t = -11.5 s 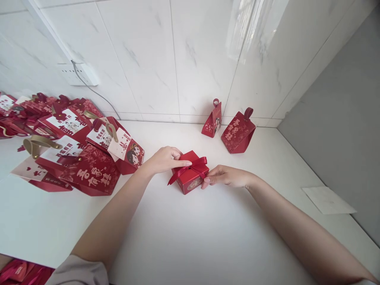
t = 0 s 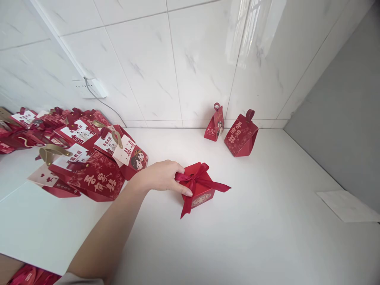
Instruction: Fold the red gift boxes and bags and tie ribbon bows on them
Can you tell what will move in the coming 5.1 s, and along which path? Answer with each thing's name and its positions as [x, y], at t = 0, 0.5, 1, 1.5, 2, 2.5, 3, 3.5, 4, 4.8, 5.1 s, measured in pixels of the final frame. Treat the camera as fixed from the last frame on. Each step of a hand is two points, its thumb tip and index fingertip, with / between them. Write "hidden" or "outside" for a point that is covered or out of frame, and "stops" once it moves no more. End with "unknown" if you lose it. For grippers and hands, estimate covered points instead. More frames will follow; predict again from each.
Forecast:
red gift box with ribbon bow: [197, 186] [197, 186] [195, 186] [194, 182] stops
left hand: [194, 196]/[178, 185] [193, 194]/[176, 184] [193, 194]/[174, 182] [192, 193]/[173, 182] [195, 193]/[177, 179] [192, 188]/[173, 177] [193, 188]/[173, 177] [193, 188]/[173, 177] [194, 189]/[176, 177] [185, 169]/[181, 175] [186, 170]/[182, 175]

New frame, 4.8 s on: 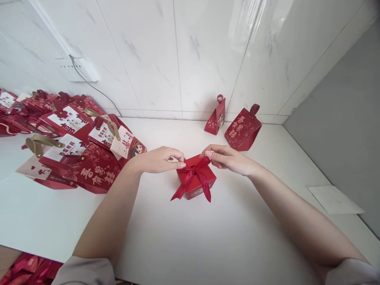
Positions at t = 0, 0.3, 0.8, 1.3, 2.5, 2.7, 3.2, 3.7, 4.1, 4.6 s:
left hand: [188, 165]/[183, 170] [189, 166]/[184, 171] [189, 165]/[183, 171] [188, 165]/[180, 171] [185, 162]/[184, 163] [186, 163]/[186, 162] [188, 165]/[176, 171] [192, 168]/[179, 171] [197, 176]/[180, 172] [189, 173]/[169, 182]
right hand: [206, 153]/[205, 161] [206, 164]/[212, 174] [207, 165]/[217, 173] [208, 164]/[219, 172] [197, 184]/[201, 179] [200, 176]/[199, 176] [200, 185]/[187, 176] [227, 202]/[208, 206] [217, 187]/[211, 191] [209, 173]/[208, 181]

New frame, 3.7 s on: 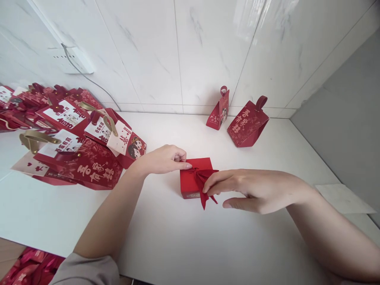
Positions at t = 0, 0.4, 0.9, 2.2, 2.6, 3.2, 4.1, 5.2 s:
red gift box with ribbon bow: [197, 178] [196, 178] [198, 178] [199, 189] [205, 186] [197, 152] [192, 181] [201, 183]
left hand: [193, 166]/[178, 169] [197, 174]/[180, 169] [189, 171]/[168, 181] [171, 218]/[171, 208] [196, 212]/[192, 172] [186, 166]/[181, 138] [179, 167]/[179, 163] [185, 181]/[180, 187]
right hand: [230, 203]/[209, 207] [219, 187]/[213, 192] [210, 172]/[209, 180] [216, 150]/[208, 161] [221, 141]/[206, 146] [206, 160]/[202, 142] [225, 156]/[209, 158] [209, 164]/[222, 176]

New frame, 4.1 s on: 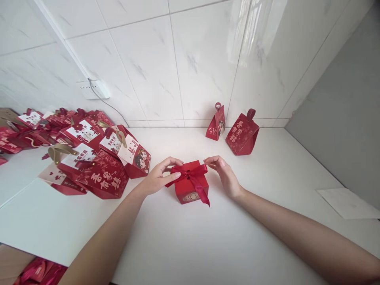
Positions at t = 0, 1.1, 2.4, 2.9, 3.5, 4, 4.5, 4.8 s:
red gift box with ribbon bow: [191, 182] [198, 183] [200, 190] [200, 191] [201, 194] [202, 193] [198, 194] [197, 193]
left hand: [180, 172]/[181, 169] [186, 185]/[181, 191] [183, 192]/[178, 197] [181, 205]/[178, 205] [176, 199]/[178, 197] [189, 186]/[188, 186] [190, 181]/[180, 188] [190, 180]/[177, 187]
right hand: [221, 160]/[208, 164] [207, 168]/[219, 180] [207, 166]/[203, 178] [211, 164]/[213, 183] [214, 161]/[217, 183] [212, 162]/[214, 184] [211, 163]/[214, 182] [207, 166]/[202, 165]

